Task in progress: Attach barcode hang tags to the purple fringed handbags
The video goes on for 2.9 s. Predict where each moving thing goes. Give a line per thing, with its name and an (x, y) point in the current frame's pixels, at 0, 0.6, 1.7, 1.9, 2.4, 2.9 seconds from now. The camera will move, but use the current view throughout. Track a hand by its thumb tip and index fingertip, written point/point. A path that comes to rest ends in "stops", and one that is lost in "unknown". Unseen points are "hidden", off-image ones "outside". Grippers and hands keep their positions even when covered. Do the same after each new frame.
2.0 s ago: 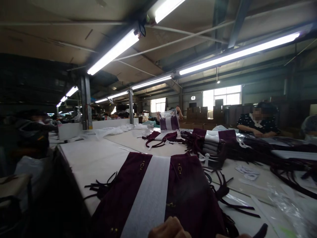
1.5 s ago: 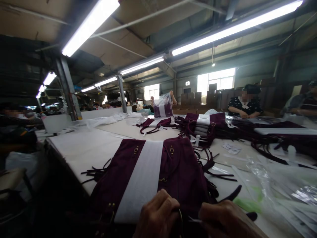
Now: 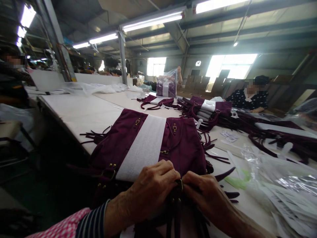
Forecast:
white hang tag with string loop: hidden (213, 219) (205, 203) (205, 206) (207, 208) (207, 210)
left hand: (176, 182)/(179, 184) (176, 186)/(178, 189) (180, 158)/(175, 162) (178, 156)/(170, 161) (182, 172)/(171, 159) (180, 176)/(177, 157)
right hand: (181, 185)/(188, 196) (182, 183)/(182, 192) (180, 176)/(182, 183) (181, 179)/(182, 185) (181, 176)/(184, 184) (186, 186)/(183, 181)

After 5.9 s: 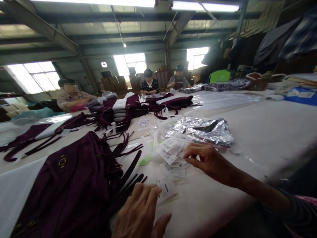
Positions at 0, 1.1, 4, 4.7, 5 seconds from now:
purple fringed handbag: (35, 192) (35, 192) outside outside outside
white barcode hang tag: hidden (178, 181) hidden hidden outside
right hand: (187, 159)/(185, 161) (203, 162)/(203, 165) unknown

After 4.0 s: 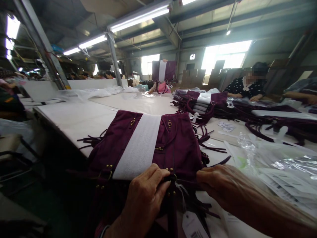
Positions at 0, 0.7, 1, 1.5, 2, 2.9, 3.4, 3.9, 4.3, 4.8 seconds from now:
white barcode hang tag: hidden hidden (215, 200) (208, 212) (210, 237) (196, 198) (189, 194) stops
left hand: (167, 181)/(172, 177) (171, 165)/(168, 173) (192, 152)/(180, 159) (198, 156)/(191, 161) (197, 165)/(193, 165) (191, 161)/(185, 166) (192, 162)/(188, 167) (193, 166)/(189, 172) (191, 165)/(189, 172) (190, 168)/(188, 174)

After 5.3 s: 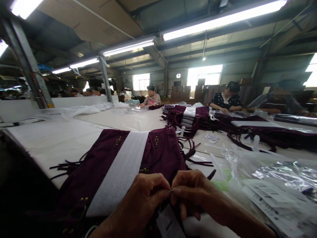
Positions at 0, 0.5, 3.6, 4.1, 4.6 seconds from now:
white barcode hang tag: (169, 224) (164, 216) (153, 110) stops
left hand: (170, 191)/(171, 200) (169, 196)/(170, 203) (107, 98)/(98, 94) (117, 170)/(122, 159) (118, 172)/(125, 168)
right hand: (175, 191)/(175, 195) (172, 196)/(175, 201) (159, 92)/(162, 92) (175, 157)/(171, 152) (176, 167)/(168, 164)

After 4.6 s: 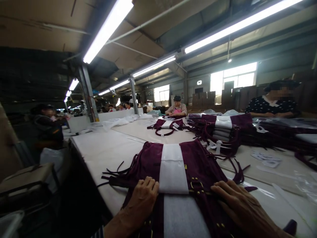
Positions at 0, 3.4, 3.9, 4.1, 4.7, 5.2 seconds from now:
purple fringed handbag: (173, 169) (171, 201) (164, 191) (169, 185) (184, 168) (184, 168)
right hand: (223, 198)/(211, 192) (229, 216)/(230, 214) (265, 176)/(252, 163) outside outside outside

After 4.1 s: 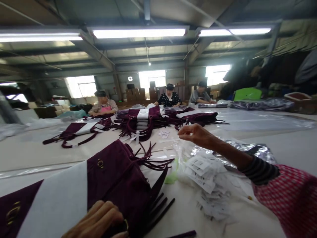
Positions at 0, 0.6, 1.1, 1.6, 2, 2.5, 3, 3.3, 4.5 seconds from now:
purple fringed handbag: (60, 220) (87, 181) stops
right hand: (179, 138)/(178, 139) (187, 163)/(176, 166) (187, 158)/(182, 159) (187, 159)/(182, 159) (187, 159)/(181, 160) (186, 160)/(180, 160) (186, 161)/(180, 160) (186, 161)/(179, 161) (178, 179)/(176, 183)

